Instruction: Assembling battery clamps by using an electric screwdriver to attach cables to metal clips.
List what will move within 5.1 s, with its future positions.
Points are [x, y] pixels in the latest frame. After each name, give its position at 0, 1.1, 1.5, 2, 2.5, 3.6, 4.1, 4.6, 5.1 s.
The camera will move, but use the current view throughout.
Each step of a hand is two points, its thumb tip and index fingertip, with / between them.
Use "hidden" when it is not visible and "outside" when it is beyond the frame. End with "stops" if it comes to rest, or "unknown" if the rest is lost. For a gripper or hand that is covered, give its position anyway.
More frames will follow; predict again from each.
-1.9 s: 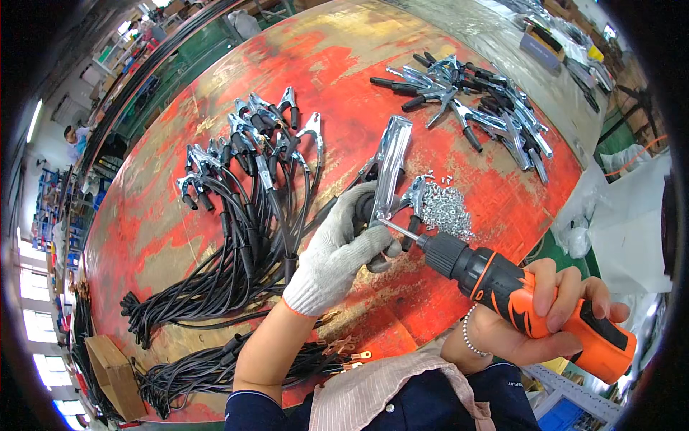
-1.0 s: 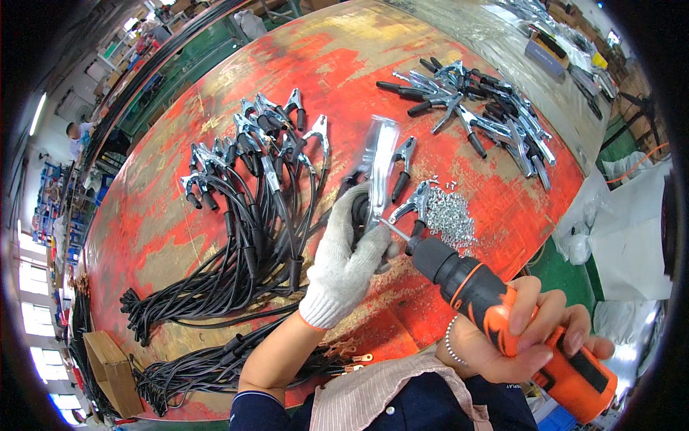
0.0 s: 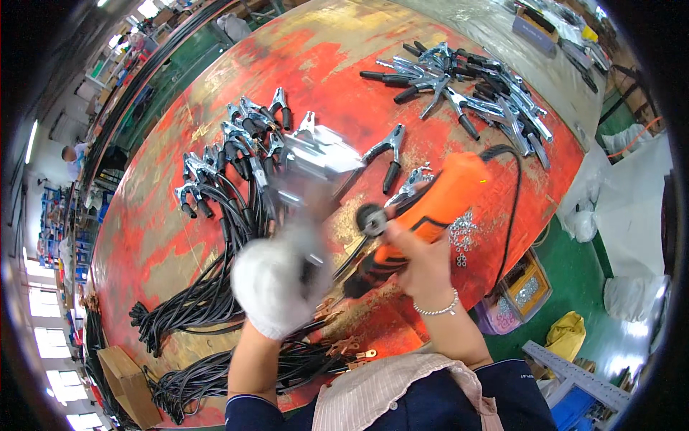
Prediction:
orange electric screwdriver: [422, 221] [495, 230] [463, 231] [434, 230] [513, 323] [505, 324] [422, 239] [486, 229] [508, 239]
black-handled socket nut driver: [371, 220] [449, 220] [397, 238] [357, 258] [350, 236] [354, 234] [402, 223] [452, 212] [451, 233]
metal battery clamp with black cable: [310, 172] [245, 153] stops
metal battery clamp with black cable: [411, 186] [422, 223] [377, 201] [387, 219] [372, 200] [370, 199] [398, 230] [322, 149] [272, 137]
metal battery clamp with black cable: [392, 144] [392, 144] [392, 144] [392, 144] [392, 144] [392, 144] [392, 144] [392, 144] [413, 208]
left hand: [318, 242]/[294, 193] [389, 263]/[391, 236] [361, 262]/[348, 234] [367, 288]/[369, 239] [375, 258]/[356, 217] [380, 254]/[361, 216] [352, 277]/[337, 233] [334, 161]/[319, 136] [382, 227]/[386, 230]
right hand: [384, 228]/[412, 190] [462, 232]/[496, 189] [411, 246]/[443, 197] [383, 256]/[401, 209] [567, 374]/[622, 319] [518, 370]/[602, 345] [368, 269]/[391, 216] [465, 221]/[492, 187] [464, 241]/[505, 200]

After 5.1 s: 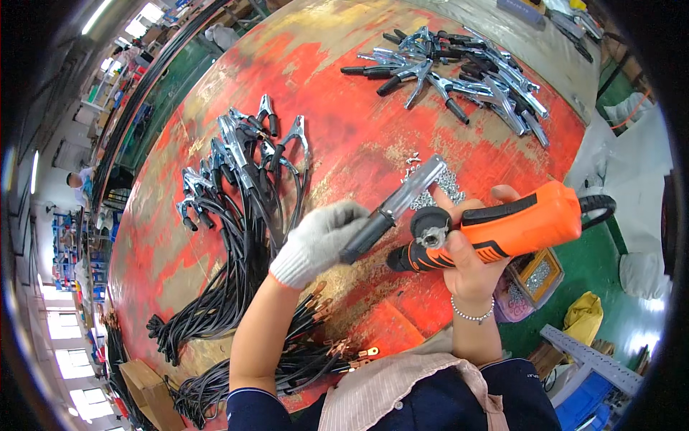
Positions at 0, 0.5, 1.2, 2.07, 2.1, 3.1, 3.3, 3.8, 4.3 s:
orange electric screwdriver: [495, 230] [487, 225] [393, 209] [493, 307] [492, 306] [462, 342] [471, 340] [384, 232] [416, 220]
black-handled socket nut driver: [431, 227] [414, 224] [335, 224] [326, 236] [327, 236] [346, 238] [357, 241] [364, 229] [371, 215]
metal battery clamp with black cable: [398, 203] [389, 224] [315, 199] [333, 196] [334, 196] [363, 209] [377, 212] [333, 234] [218, 151]
left hand: [368, 224]/[374, 227] [374, 269]/[368, 233] [319, 266]/[318, 219] [347, 251]/[338, 217] [348, 251]/[338, 218] [365, 250]/[360, 221] [369, 256]/[364, 228] [324, 271]/[299, 233] [248, 185]/[214, 165]
right hand: [444, 235]/[490, 186] [431, 238]/[467, 186] [345, 231]/[368, 183] [521, 342]/[614, 278] [522, 344]/[618, 281] [437, 388]/[587, 370] [447, 374]/[610, 341] [344, 262]/[357, 225] [384, 221]/[412, 182]

